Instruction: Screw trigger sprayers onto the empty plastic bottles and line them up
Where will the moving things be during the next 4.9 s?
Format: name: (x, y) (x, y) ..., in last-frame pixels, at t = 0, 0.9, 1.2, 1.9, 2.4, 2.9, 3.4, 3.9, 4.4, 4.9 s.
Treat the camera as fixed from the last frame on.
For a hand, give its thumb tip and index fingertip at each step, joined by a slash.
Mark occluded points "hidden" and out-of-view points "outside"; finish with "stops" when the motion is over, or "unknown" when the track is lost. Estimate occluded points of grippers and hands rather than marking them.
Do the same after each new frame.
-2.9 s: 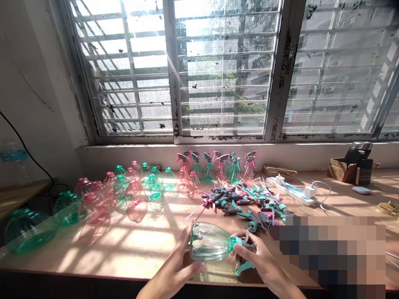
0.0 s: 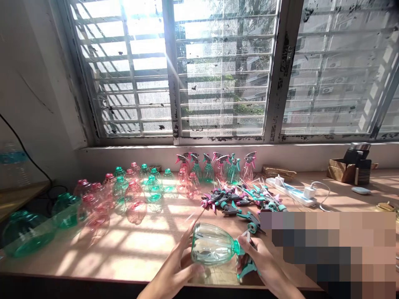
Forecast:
green translucent plastic bottle: (213, 245) (209, 238) (214, 236) (208, 237) (207, 245) (209, 240) (202, 254) (203, 255) (197, 249) (188, 172)
teal and grey trigger sprayer: (247, 255) (242, 249) (245, 249) (242, 255) (242, 261) (244, 256) (236, 268) (238, 261) (233, 252) (205, 152)
left hand: (202, 268)/(197, 224) (197, 250)/(193, 220) (194, 251)/(196, 229) (196, 245)/(196, 230) (191, 240)/(195, 227) (195, 247)/(196, 234) (193, 251)/(194, 229) (198, 261)/(196, 237) (184, 234)/(189, 226) (189, 241)/(196, 221)
right hand: (237, 235)/(239, 255) (234, 249)/(233, 249) (237, 237)/(239, 251) (230, 260)/(229, 251) (229, 267)/(230, 253) (231, 259)/(232, 251) (226, 277)/(225, 258) (225, 270)/(226, 250) (232, 259)/(230, 249) (204, 152)/(206, 148)

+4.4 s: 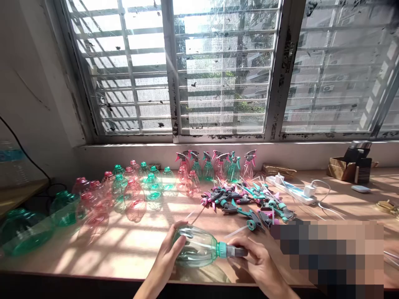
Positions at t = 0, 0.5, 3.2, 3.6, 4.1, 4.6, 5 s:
green translucent plastic bottle: (196, 248) (187, 170) (174, 165) stops
teal and grey trigger sprayer: (233, 251) (205, 150) (175, 154) stops
pink translucent plastic bottle: (135, 205) (135, 205) (135, 205) (141, 210) (204, 244) (205, 239) (201, 231)
pink and grey trigger sprayer: (210, 199) (210, 199) (210, 199) (210, 199) (210, 199) (206, 200) (227, 191)
left hand: (183, 233)/(188, 225) (188, 239)/(196, 219) (154, 196)/(157, 193) (146, 189)/(138, 186) (211, 252)/(204, 223) (213, 256)/(198, 223) (205, 245)/(193, 220)
right hand: (231, 258)/(230, 248) (203, 150)/(206, 146) (178, 167)/(176, 162) (229, 204)/(224, 197) (216, 217)/(204, 205) (190, 202)/(192, 200) (228, 182)/(217, 177)

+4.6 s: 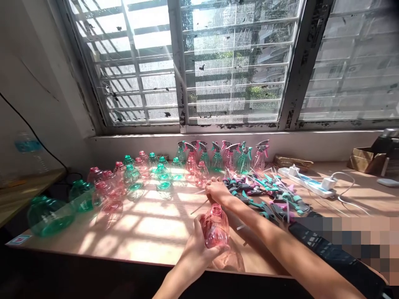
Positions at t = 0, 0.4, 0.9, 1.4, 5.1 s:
pink translucent plastic bottle: (216, 229) (212, 221) (209, 218) (212, 220) (231, 231)
pink and grey trigger sprayer: (216, 190) (240, 182) (287, 253) (289, 264) (266, 247)
left hand: (225, 246)/(209, 213) (218, 235)/(204, 210) (205, 221)/(195, 208) (207, 222)/(197, 205) (214, 231)/(201, 206)
right hand: (199, 192)/(201, 190) (242, 173)/(229, 167) (277, 228)/(270, 236) (272, 235)/(275, 253) (252, 230)/(252, 232)

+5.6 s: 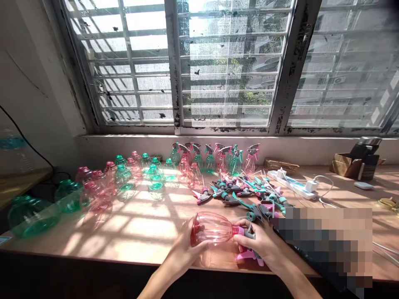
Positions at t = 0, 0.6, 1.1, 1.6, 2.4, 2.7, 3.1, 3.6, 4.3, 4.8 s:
left hand: (211, 239)/(204, 214) (211, 244)/(202, 209) (211, 249)/(196, 210) (208, 248)/(197, 211) (210, 252)/(199, 211) (209, 252)/(196, 210) (210, 258)/(197, 210) (210, 256)/(202, 214) (208, 250)/(198, 211) (207, 249)/(198, 211)

